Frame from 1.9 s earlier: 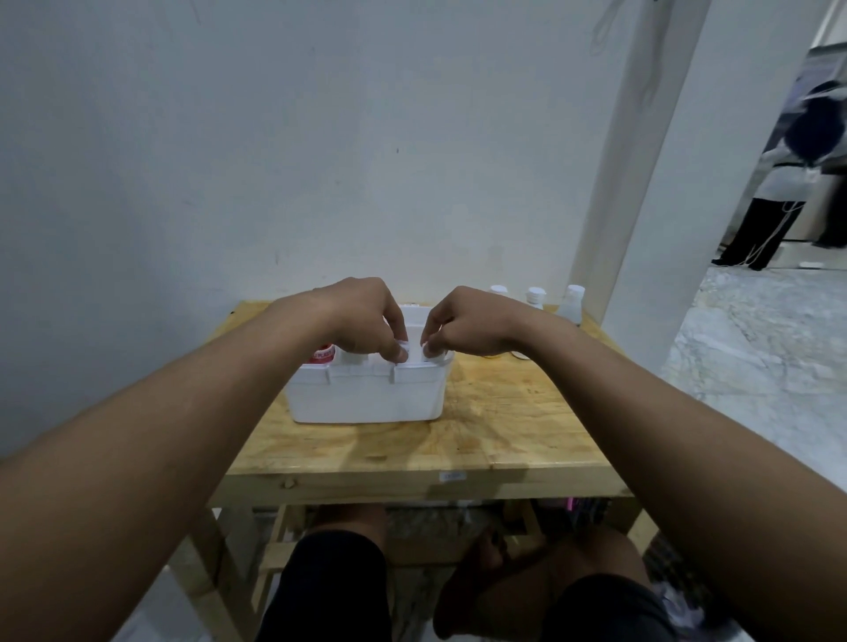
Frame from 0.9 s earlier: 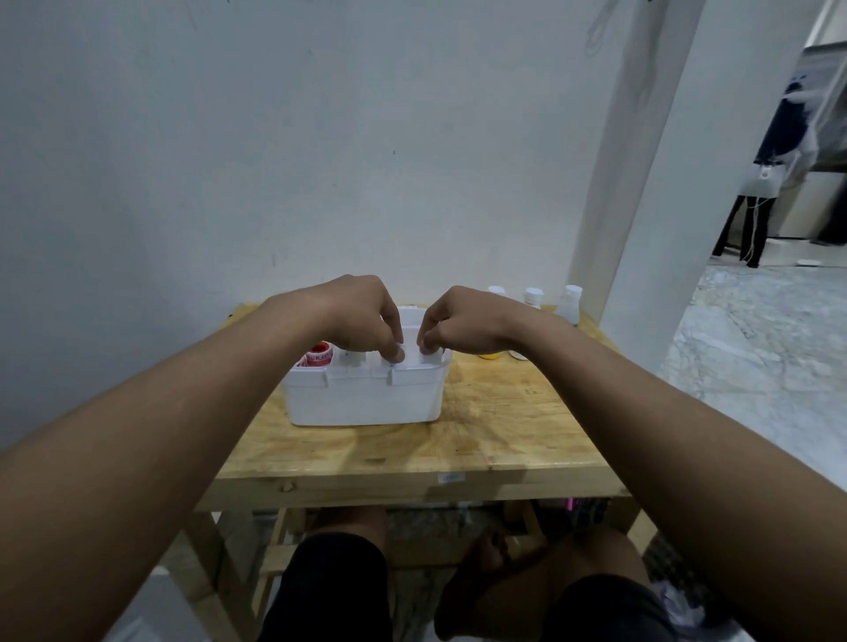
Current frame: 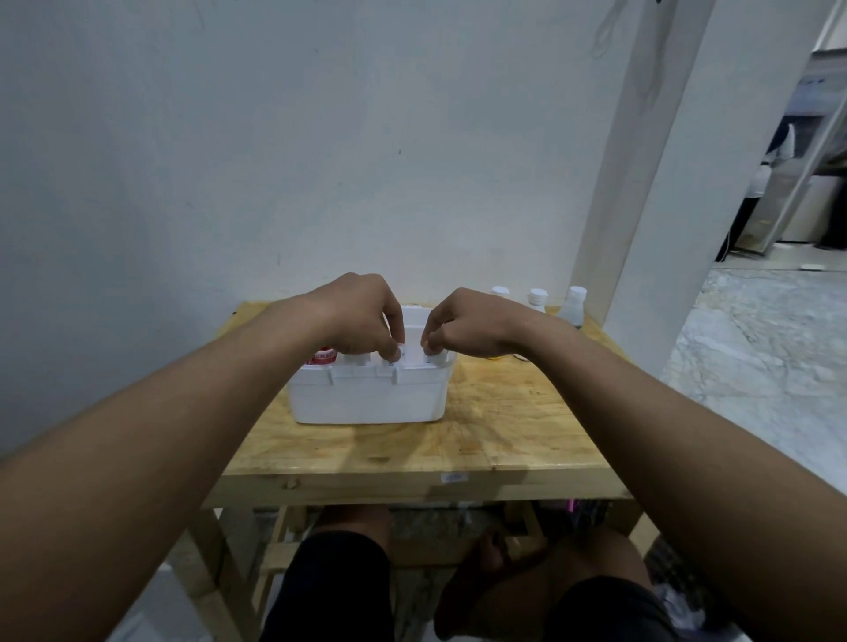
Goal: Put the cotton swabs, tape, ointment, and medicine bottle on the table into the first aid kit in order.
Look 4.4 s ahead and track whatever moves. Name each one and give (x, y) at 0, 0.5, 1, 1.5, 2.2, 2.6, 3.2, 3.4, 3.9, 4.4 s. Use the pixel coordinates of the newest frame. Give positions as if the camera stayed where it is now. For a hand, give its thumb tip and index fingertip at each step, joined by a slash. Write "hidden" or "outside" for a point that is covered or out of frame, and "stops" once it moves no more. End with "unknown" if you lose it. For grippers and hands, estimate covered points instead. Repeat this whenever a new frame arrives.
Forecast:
left hand: (399, 356)/(401, 344) (408, 334)/(399, 338) (423, 349)/(410, 356) (397, 343)/(402, 348) (399, 338)/(403, 346) (406, 326)/(406, 334) (415, 324)/(414, 327) (444, 292)/(442, 283) (512, 292)/(506, 256) (506, 303)/(504, 287)
right hand: (427, 341)/(419, 345) (427, 341)/(420, 344) (434, 346)/(420, 349) (426, 351)/(424, 349) (420, 337)/(422, 342) (430, 323)/(433, 336) (436, 319)/(426, 325) (466, 291)/(450, 294) (535, 283)/(520, 262) (531, 307)/(535, 296)

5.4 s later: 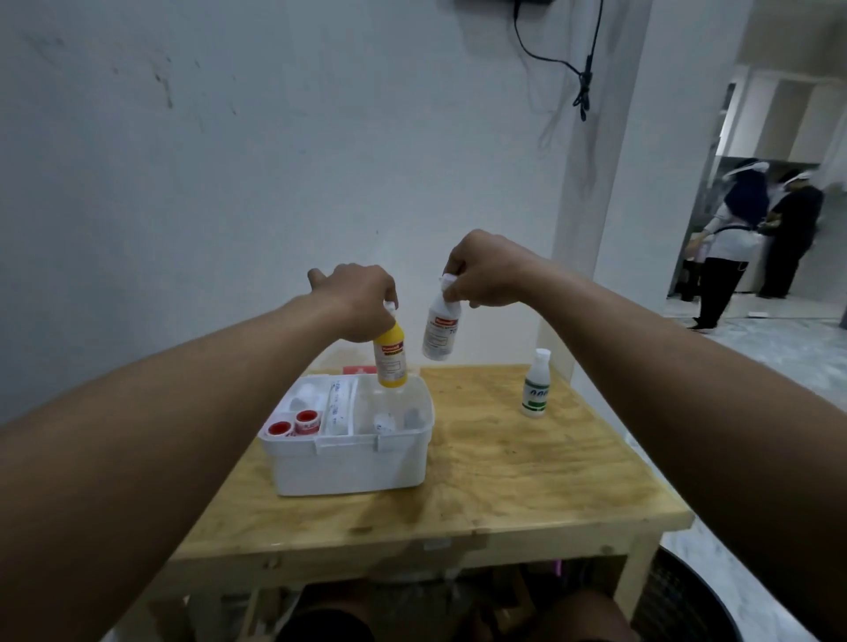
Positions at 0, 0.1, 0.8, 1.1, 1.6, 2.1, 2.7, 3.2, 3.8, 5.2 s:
yellow medicine bottle: (390, 351) (387, 357) (373, 400) (372, 403) (370, 407) (367, 398) stops
white bottle with red label: (442, 322) (431, 328) (409, 370) (405, 389) (403, 400) stops
white bottle with green label: (536, 384) (536, 384) (536, 384) (536, 384) (536, 384) (536, 384) (536, 384) (547, 397) (492, 380) (385, 416)
left hand: (391, 310)/(394, 303) (387, 318)/(391, 310) (375, 362)/(381, 355) (371, 366)/(380, 360) (368, 374)/(378, 365) (372, 373)/(378, 358) (388, 415)/(373, 386) (397, 436)/(372, 403) (390, 436)/(368, 401) (385, 441)/(365, 403)
right hand: (449, 286)/(449, 285) (438, 293)/(438, 290) (409, 339)/(409, 332) (404, 364)/(402, 349) (405, 383)/(399, 367) (426, 362)/(411, 348) (522, 364)/(517, 337) (541, 367)/(539, 359) (488, 337)/(487, 323) (385, 397)/(374, 385)

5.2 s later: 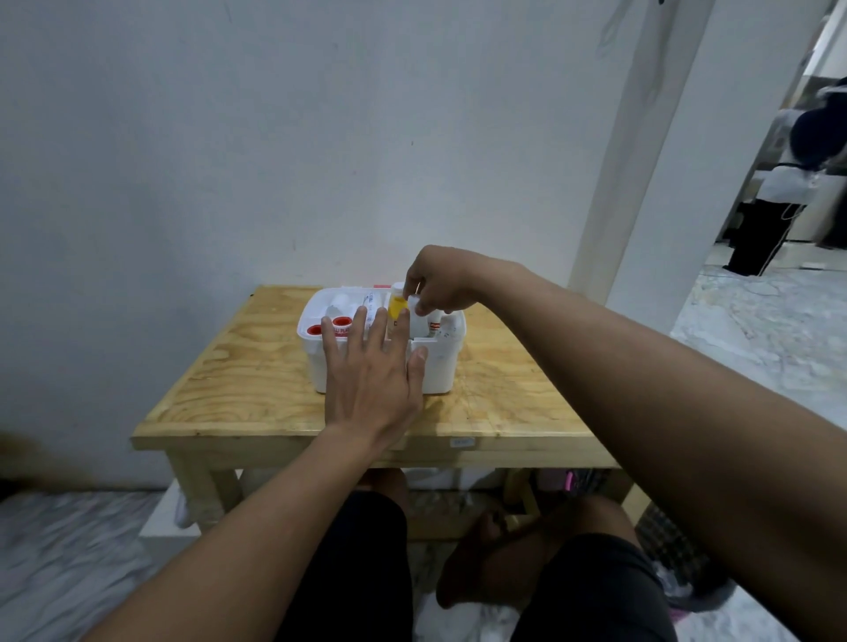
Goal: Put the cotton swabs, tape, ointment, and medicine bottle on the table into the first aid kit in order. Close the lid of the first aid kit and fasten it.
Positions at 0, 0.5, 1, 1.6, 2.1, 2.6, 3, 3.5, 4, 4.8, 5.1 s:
white first aid kit with clear lid: (383, 342) (383, 342) (383, 342) (381, 342) (381, 336) (381, 339) (383, 349) (381, 353) (379, 355) (382, 345) (402, 319)
left hand: (418, 345)/(399, 311) (381, 289)/(373, 261) (328, 253)/(321, 279) (336, 257)/(332, 270) (311, 208)/(322, 233) (295, 209)/(310, 240) (320, 265)/(316, 281) (356, 308)/(332, 281) (371, 352)/(334, 290) (359, 374)/(302, 293) (378, 351)/(331, 274)
right hand: (419, 307)/(408, 296) (437, 251)/(432, 237) (443, 247)/(452, 270) (440, 252)/(443, 273) (451, 199)/(456, 235) (462, 226)/(459, 241) (456, 279)/(448, 280) (420, 281)/(447, 278) (397, 353)/(445, 284) (419, 374)/(466, 289) (435, 353)/(473, 278)

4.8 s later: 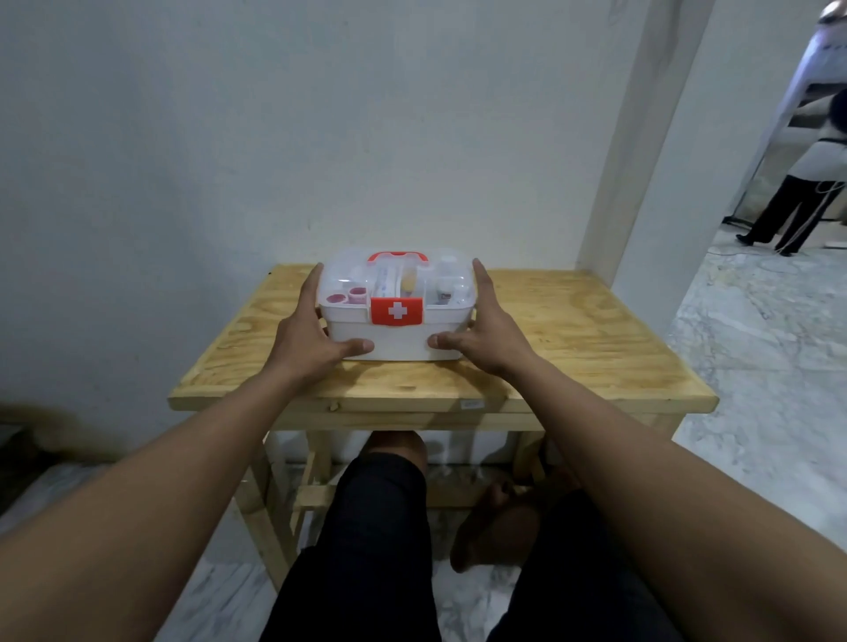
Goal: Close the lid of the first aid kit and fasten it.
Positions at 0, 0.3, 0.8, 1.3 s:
white first aid kit with clear lid: (397, 308) (414, 292) (451, 259) (455, 253)
left hand: (374, 341)/(320, 265) (392, 320)/(347, 248) (433, 282)/(392, 222) (437, 271)/(405, 218)
right hand: (432, 341)/(476, 260) (446, 322)/(482, 250) (473, 285)/(505, 223) (477, 278)/(511, 224)

